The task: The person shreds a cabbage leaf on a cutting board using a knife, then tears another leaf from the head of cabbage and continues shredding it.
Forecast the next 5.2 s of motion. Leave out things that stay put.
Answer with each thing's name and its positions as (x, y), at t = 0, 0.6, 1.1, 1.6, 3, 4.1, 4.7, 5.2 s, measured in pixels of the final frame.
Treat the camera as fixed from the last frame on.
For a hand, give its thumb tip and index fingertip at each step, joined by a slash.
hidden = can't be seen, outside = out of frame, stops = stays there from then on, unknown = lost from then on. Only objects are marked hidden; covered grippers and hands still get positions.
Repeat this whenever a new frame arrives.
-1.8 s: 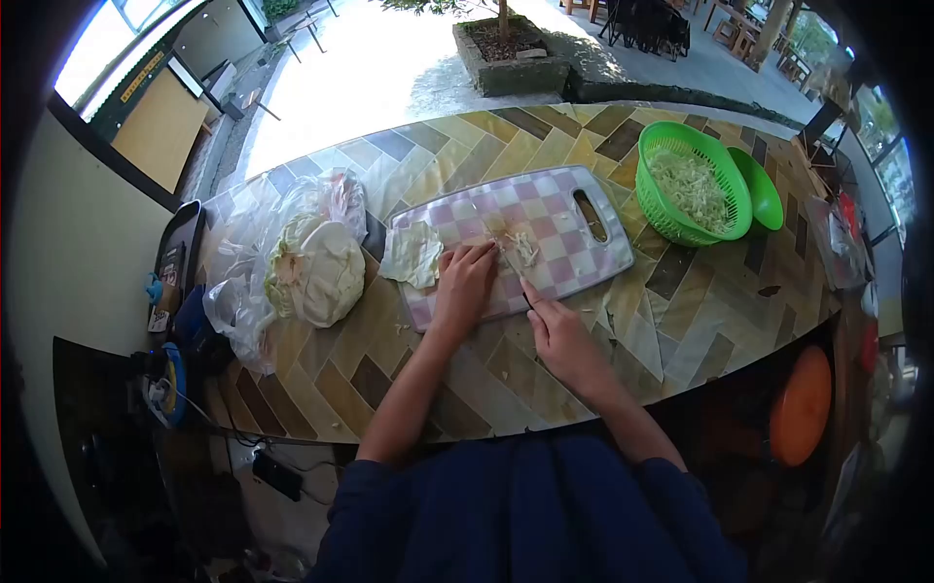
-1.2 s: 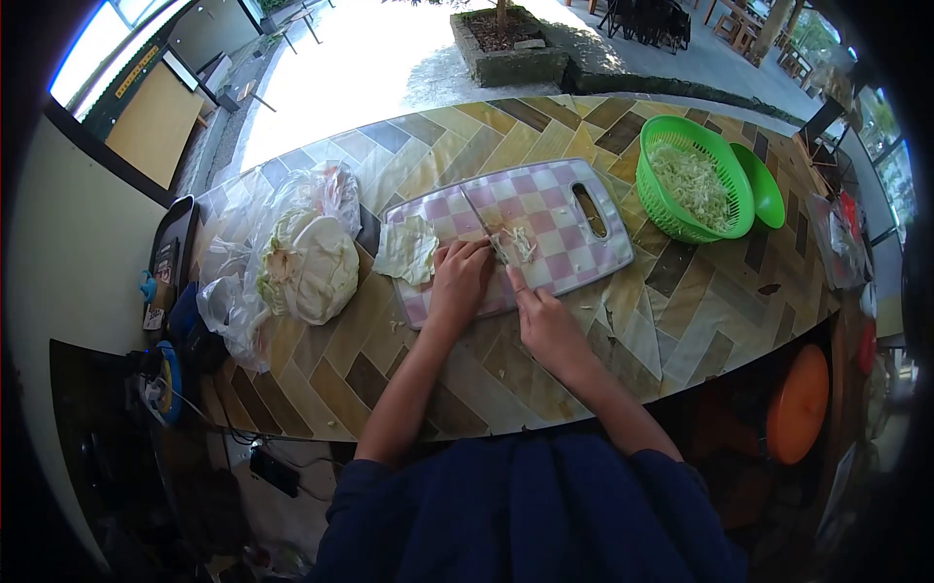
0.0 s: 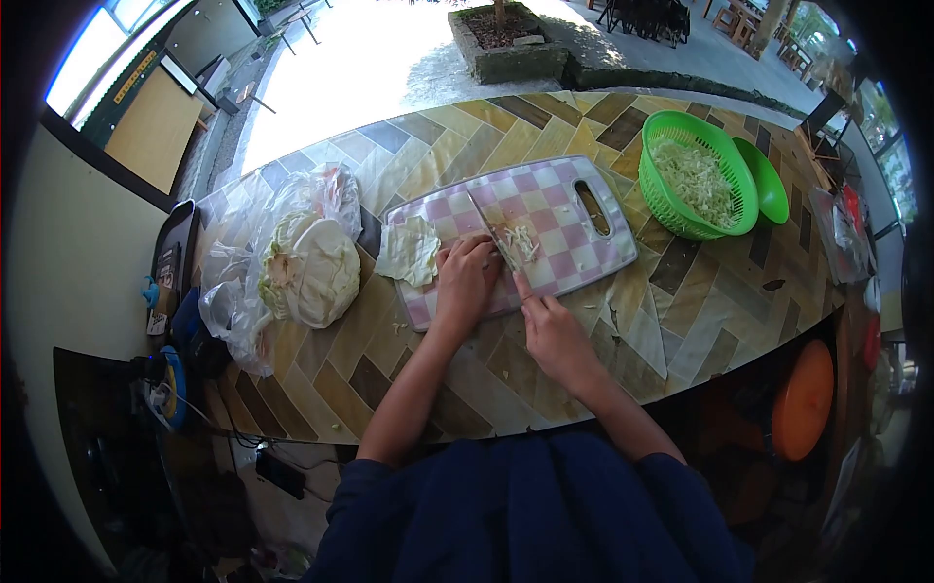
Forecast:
kitchen knife with wooden handle: (506, 258) (514, 267) (511, 270) (516, 259) (508, 251) (518, 271) stops
right hand: (524, 313)/(518, 273) (527, 310)/(522, 269) (526, 328)/(520, 286) (531, 311)/(526, 268) (520, 303)/(523, 266) (527, 308)/(540, 313) stops

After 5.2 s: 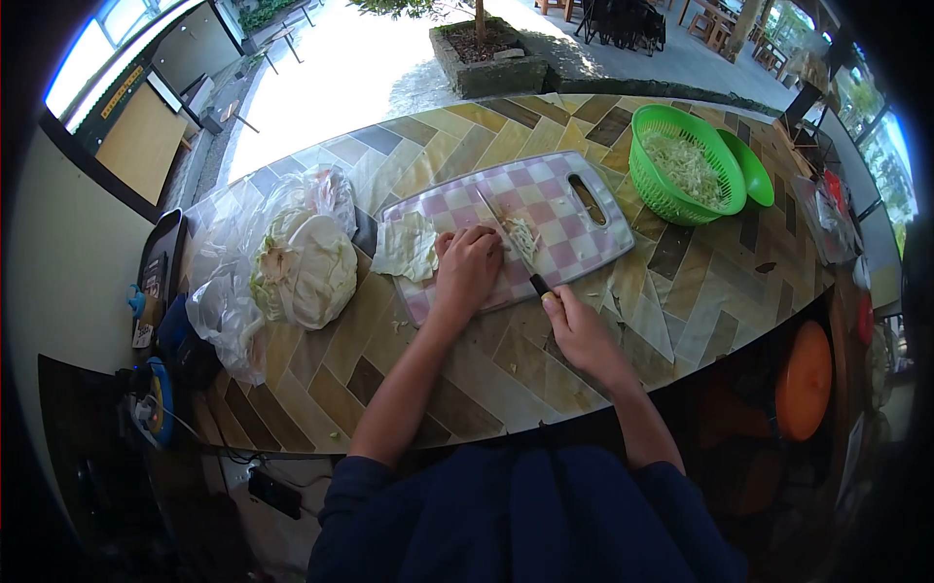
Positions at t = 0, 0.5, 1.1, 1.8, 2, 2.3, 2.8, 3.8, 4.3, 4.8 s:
kitchen knife with wooden handle: (524, 259) (520, 270) (510, 253) (521, 271) (520, 273) (513, 261) (522, 254) (505, 250) (516, 266) (510, 264)
right hand: (548, 297)/(551, 302) (539, 304)/(545, 321) (524, 294)/(534, 301) (537, 313)/(545, 324) (533, 317)/(544, 325) (524, 301)/(536, 308) (539, 291)/(544, 302) (517, 289)/(529, 293) (535, 302)/(540, 315) (523, 306)/(534, 313)

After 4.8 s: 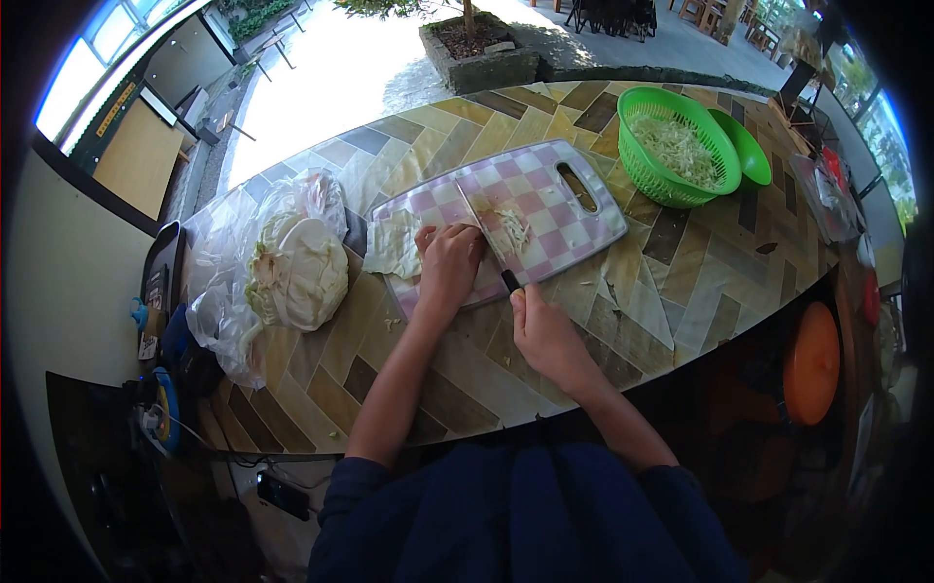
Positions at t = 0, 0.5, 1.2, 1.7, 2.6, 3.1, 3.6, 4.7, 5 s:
right hand: (513, 298)/(525, 304) (521, 285)/(529, 294) (507, 292)/(518, 297) (501, 283)/(515, 286) (510, 302)/(523, 308) (522, 294)/(532, 302) (514, 306)/(526, 314) (515, 305)/(527, 315) (508, 293)/(520, 300)

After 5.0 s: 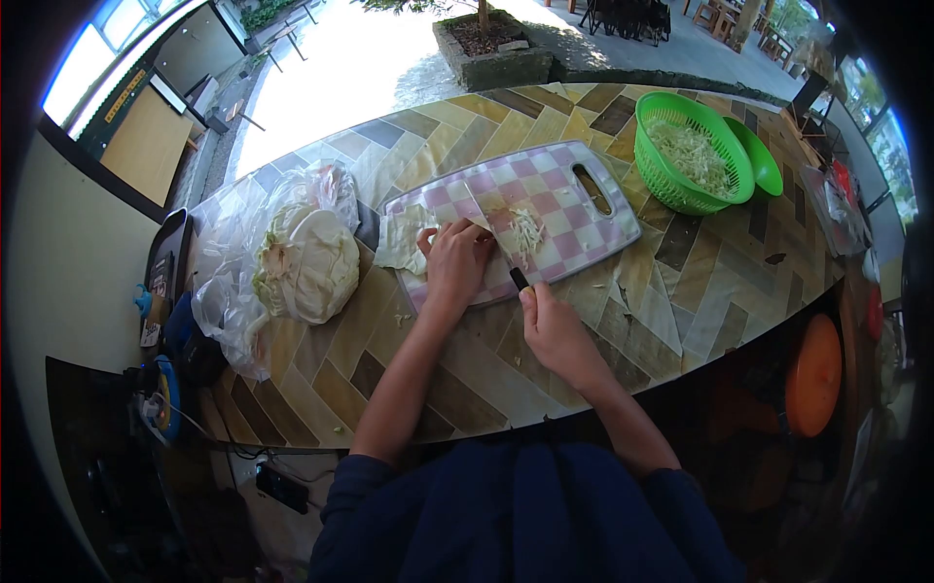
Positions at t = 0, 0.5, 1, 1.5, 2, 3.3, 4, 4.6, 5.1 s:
kitchen knife with wooden handle: (506, 254) (515, 242) (510, 265) (500, 249) (507, 262) (507, 266) (508, 262) (550, 245) (554, 258)
left hand: (488, 243)/(486, 238) (490, 240)/(485, 236) (485, 242)/(483, 237) (487, 242)/(484, 238) (485, 244)/(483, 239) (483, 244)/(480, 242) (484, 243)/(480, 239) (509, 229)/(496, 222) (544, 230)/(515, 195)
right hand: (522, 293)/(534, 300) (531, 278)/(540, 289) (527, 305)/(538, 315) (514, 289)/(527, 295) (525, 302)/(534, 312) (525, 304)/(535, 317) (530, 301)/(541, 308) (577, 292)/(591, 274) (587, 303)/(600, 285)

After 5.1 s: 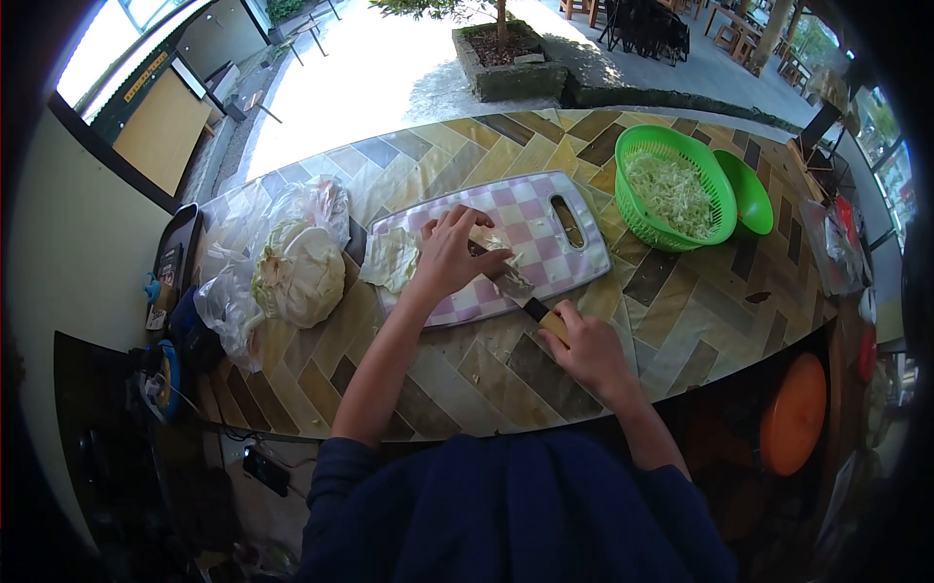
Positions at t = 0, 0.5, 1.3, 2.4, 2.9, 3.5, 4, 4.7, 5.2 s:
kitchen knife with wooden handle: (517, 289) (513, 294) (524, 275) (547, 243) (542, 245) (542, 245) (542, 245) (534, 238) (534, 240)
large pale cabbage leaf: (390, 258) (390, 258) (390, 258) (390, 258) (395, 258) (415, 259) (433, 249) (461, 248) (464, 242)
left hand: (509, 262)/(485, 227) (512, 261)/(493, 221) (445, 241)/(437, 222) (479, 281)/(479, 243) (386, 256)/(366, 229) (409, 257)/(394, 235) (421, 262)/(400, 232) (447, 283)/(444, 269) (443, 256)/(440, 251)
right hand: (541, 333)/(558, 317) (537, 334)/(553, 318) (555, 302)/(557, 309) (562, 284)/(575, 268) (428, 300)/(431, 283) (431, 272)/(445, 245) (457, 262)/(465, 241) (538, 266)/(547, 251) (538, 260)/(545, 250)

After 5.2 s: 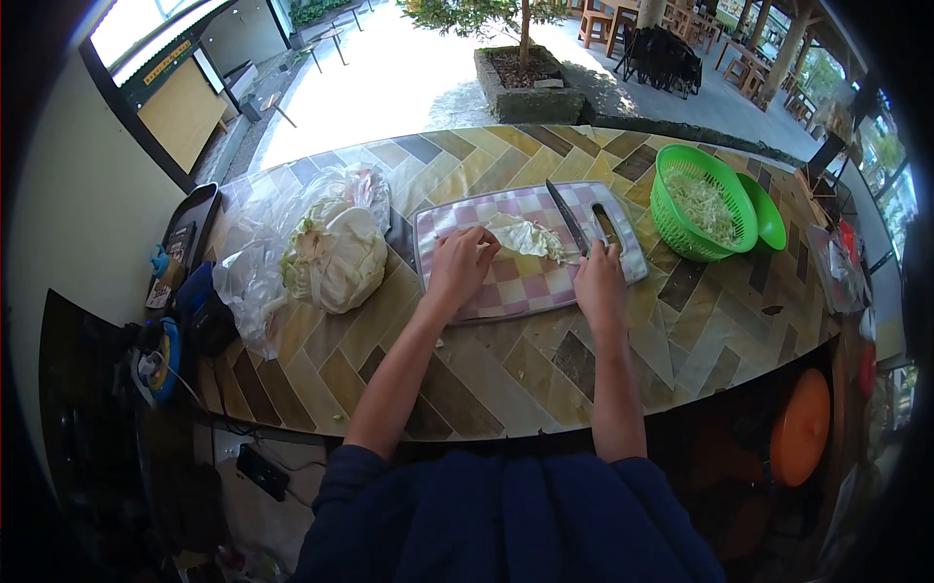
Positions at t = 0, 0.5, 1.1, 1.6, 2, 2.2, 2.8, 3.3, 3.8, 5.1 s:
kitchen knife with wooden handle: (581, 240) (573, 230) (510, 262) (516, 252) (512, 274) (522, 278) (520, 277) (511, 260) (513, 269) (508, 263)
large pale cabbage leaf: (517, 236) (499, 231) (473, 243) (478, 246) (483, 250) (494, 250) (497, 249) (481, 246) (488, 252) (474, 256)
left hand: (494, 248)/(490, 244) (477, 233)/(475, 226) (496, 270)/(493, 252) (504, 267)/(494, 256) (502, 277)/(487, 256) (506, 278)/(490, 248) (503, 281)/(495, 255) (495, 276)/(489, 255) (481, 281)/(477, 257) (466, 282)/(468, 261)
right hand: (585, 260)/(591, 252) (577, 251)/(582, 236) (518, 285)/(519, 262) (522, 281)/(522, 243) (519, 303)/(517, 266) (530, 311)/(529, 271) (539, 339)/(533, 286) (532, 317)/(523, 269) (527, 313)/(526, 270) (518, 295)/(517, 254)

